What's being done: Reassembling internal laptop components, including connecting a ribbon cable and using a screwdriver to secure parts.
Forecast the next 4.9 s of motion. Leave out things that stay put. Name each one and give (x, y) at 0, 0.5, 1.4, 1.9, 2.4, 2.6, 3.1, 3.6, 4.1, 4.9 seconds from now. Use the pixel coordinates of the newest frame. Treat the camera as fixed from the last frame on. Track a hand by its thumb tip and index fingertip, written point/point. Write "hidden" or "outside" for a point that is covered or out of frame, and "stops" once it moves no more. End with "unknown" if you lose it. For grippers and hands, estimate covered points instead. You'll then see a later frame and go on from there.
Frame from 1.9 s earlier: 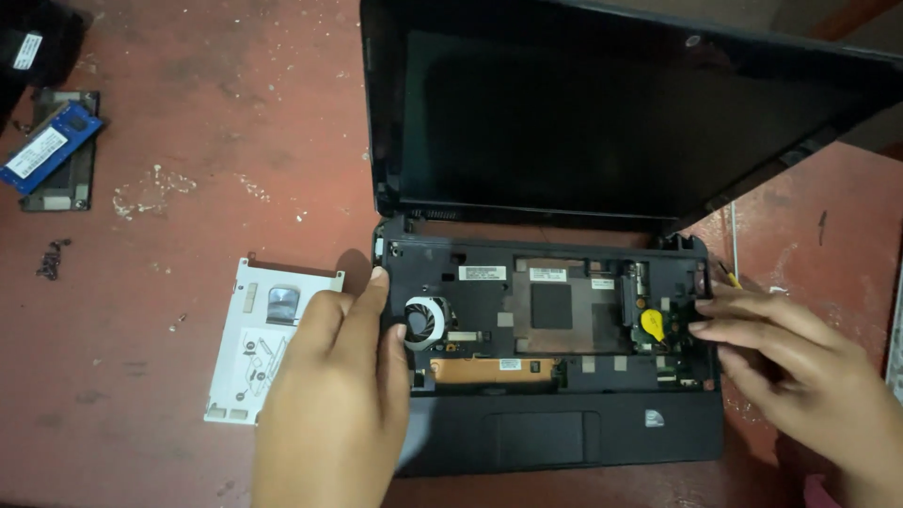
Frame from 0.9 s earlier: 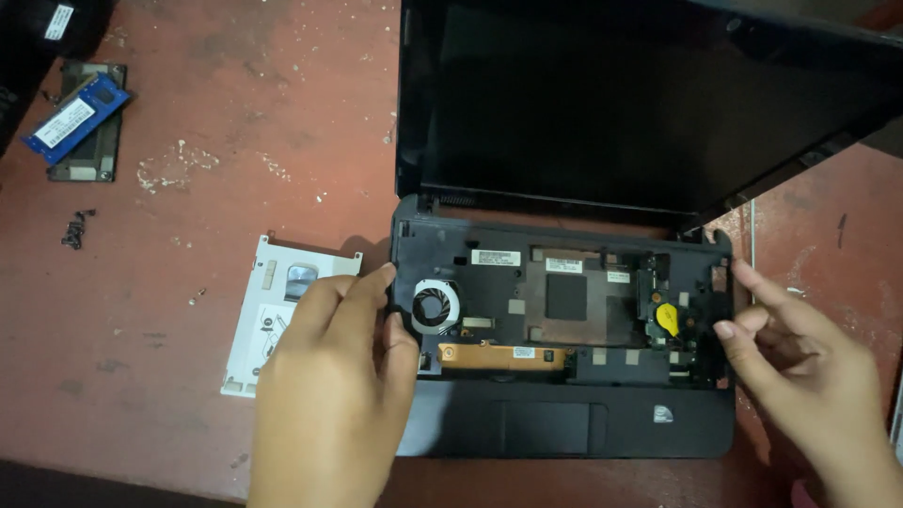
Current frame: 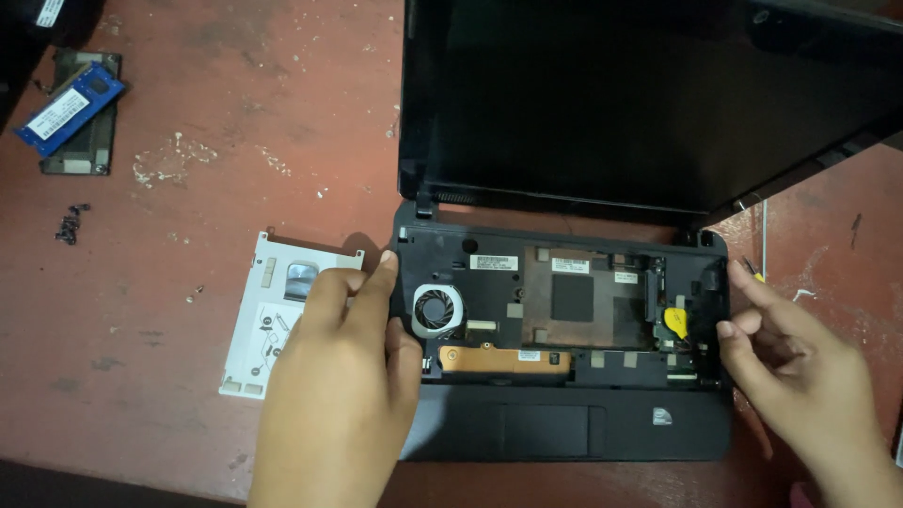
black laptop: (567, 247) (566, 245) (563, 238) (563, 238) (563, 238) (563, 238) (563, 238) (563, 238) (563, 238) (622, 207)
left hand: (391, 330)/(388, 258) (395, 332)/(388, 261) (471, 304)/(453, 214) (548, 338)/(515, 231) (571, 359)/(548, 247) (588, 393)/(574, 287) (513, 418)/(459, 304) (496, 459)/(463, 237) (507, 398)/(457, 253) (465, 248)/(495, 203)
right hand: (727, 333)/(737, 268) (728, 332)/(737, 267) (723, 319)/(720, 240) (672, 331)/(679, 246) (595, 360)/(625, 260) (592, 369)/(606, 279) (620, 379)/(690, 293) (619, 388)/(698, 243) (515, 491)/(530, 356) (754, 444)/(742, 365)

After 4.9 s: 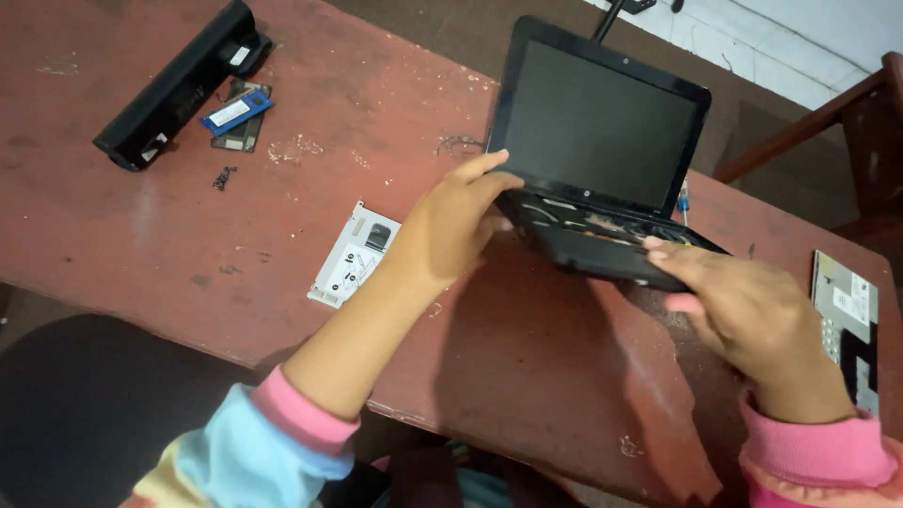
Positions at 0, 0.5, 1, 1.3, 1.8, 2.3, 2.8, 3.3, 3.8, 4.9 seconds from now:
black laptop: (593, 209) (645, 213) (653, 217) (622, 214) (600, 203) (622, 213) (596, 218) (603, 231) (625, 229) (577, 234)
left hand: (494, 219)/(515, 189) (579, 216)/(595, 199) (668, 238)/(677, 246) (688, 344)/(711, 335) (561, 255)/(574, 265) (563, 272)/(580, 260) (494, 295)/(495, 288) (488, 295)/(483, 287) (497, 299)/(493, 288) (572, 360)/(549, 282)
right hand: (668, 300)/(659, 261) (795, 340)/(769, 294) (815, 347)/(782, 303) (720, 345)/(711, 295) (773, 257)/(789, 248) (793, 311)/(842, 304) (742, 249)/(745, 240) (756, 292)/(784, 273) (751, 313)/(770, 311) (636, 322)/(640, 262)

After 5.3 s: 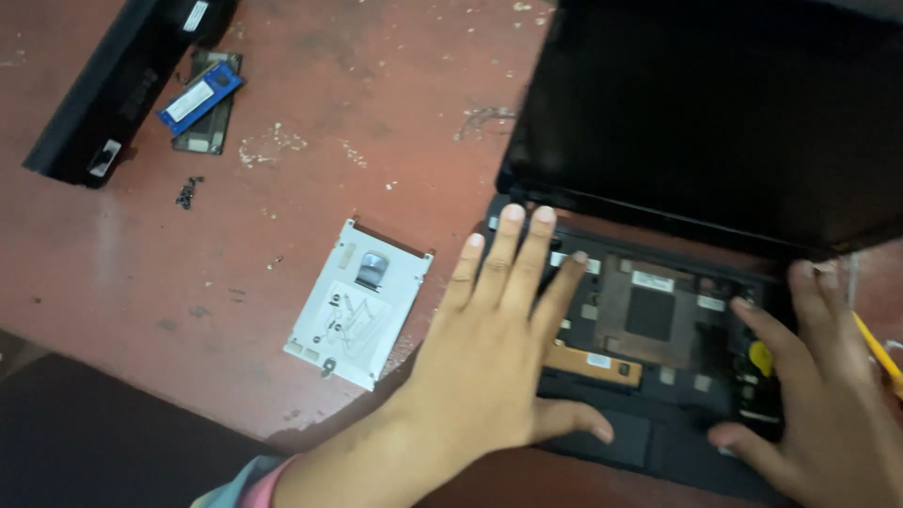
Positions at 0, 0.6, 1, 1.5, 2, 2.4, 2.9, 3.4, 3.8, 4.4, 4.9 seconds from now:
left hand: (614, 438)/(576, 256) (612, 407)/(561, 232) (604, 406)/(557, 216) (620, 353)/(527, 201) (519, 210)/(515, 189) (509, 191)/(502, 197) (524, 195)/(499, 213) (528, 218)/(487, 230) (516, 220)/(489, 239) (488, 210)/(466, 223) (491, 231)/(484, 230)
right hand: (704, 428)/(744, 302) (705, 413)/(766, 298) (694, 412)/(744, 308) (696, 415)/(742, 315) (816, 363)/(849, 293) (844, 328)/(842, 293) (841, 327)/(837, 288) (798, 298)/(798, 300) (796, 289)/(811, 308) (797, 284)/(804, 292) (801, 284)/(816, 291)

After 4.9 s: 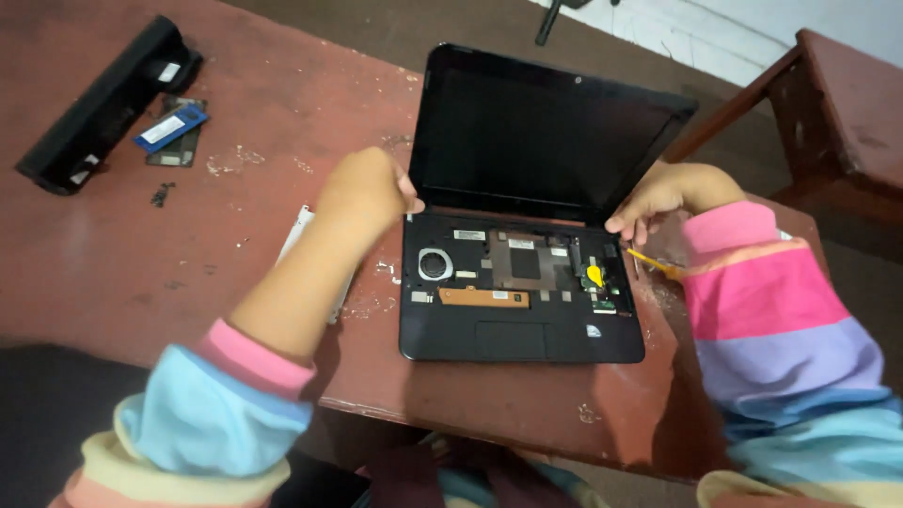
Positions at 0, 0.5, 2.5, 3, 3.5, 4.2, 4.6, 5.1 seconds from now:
yellow screwdriver with red cap: (666, 270) hidden hidden hidden (639, 288) (678, 296) (635, 268) (516, 189)
small black screw: hidden hidden hidden (362, 189) (405, 235) (400, 220) (410, 222) (420, 224)
left hand: (416, 210)/(411, 209) (479, 368)/(461, 212) (134, 175)/(155, 185) (360, 208)/(333, 190) (401, 244)/(376, 221) (396, 230)/(369, 213) (400, 239)/(385, 185) (430, 309)/(407, 231)
right hand: (611, 233)/(622, 238) (620, 343)/(602, 239) unknown

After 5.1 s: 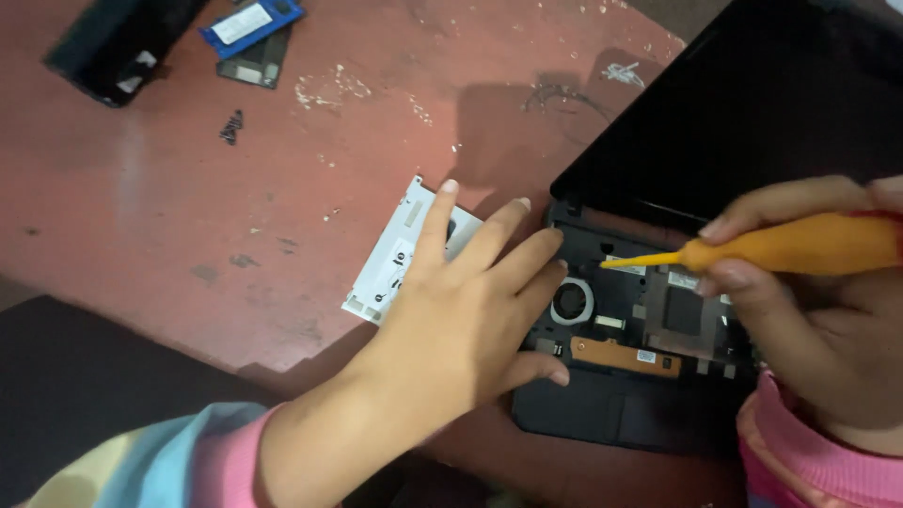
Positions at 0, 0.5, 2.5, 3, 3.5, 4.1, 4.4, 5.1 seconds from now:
yellow screwdriver with red cap: (755, 251) (721, 254) (714, 242) (714, 229) (719, 226) (712, 233) (700, 248) (707, 244)
right hand: (719, 251)/(709, 275) (677, 257)/(689, 237) (638, 246)/(776, 202) (666, 248)/(749, 187) (686, 243)/(775, 188) (685, 262)/(777, 204) (645, 279)/(762, 199) (636, 278)/(866, 109)

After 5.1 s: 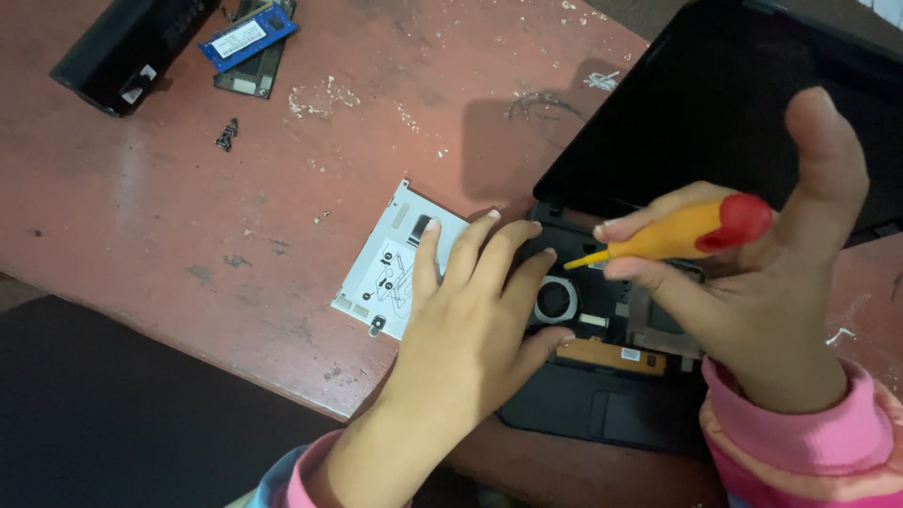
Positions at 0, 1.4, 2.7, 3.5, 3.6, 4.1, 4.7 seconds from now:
yellow screwdriver with red cap: (667, 236) (664, 244) (669, 239) (671, 265) (668, 271) (667, 264) (675, 264)
left hand: (564, 334)/(546, 255) (563, 333)/(544, 254) (563, 334)/(541, 256) (563, 332)/(541, 256) (561, 331)/(541, 255) (562, 334)/(539, 258) (573, 335)/(565, 247)
right hand: (609, 272)/(795, 104) (628, 268)/(709, 203) (682, 261)/(711, 172) (664, 295)/(683, 203) (639, 295)/(680, 241) (683, 282)/(678, 204) (719, 264)/(700, 169)

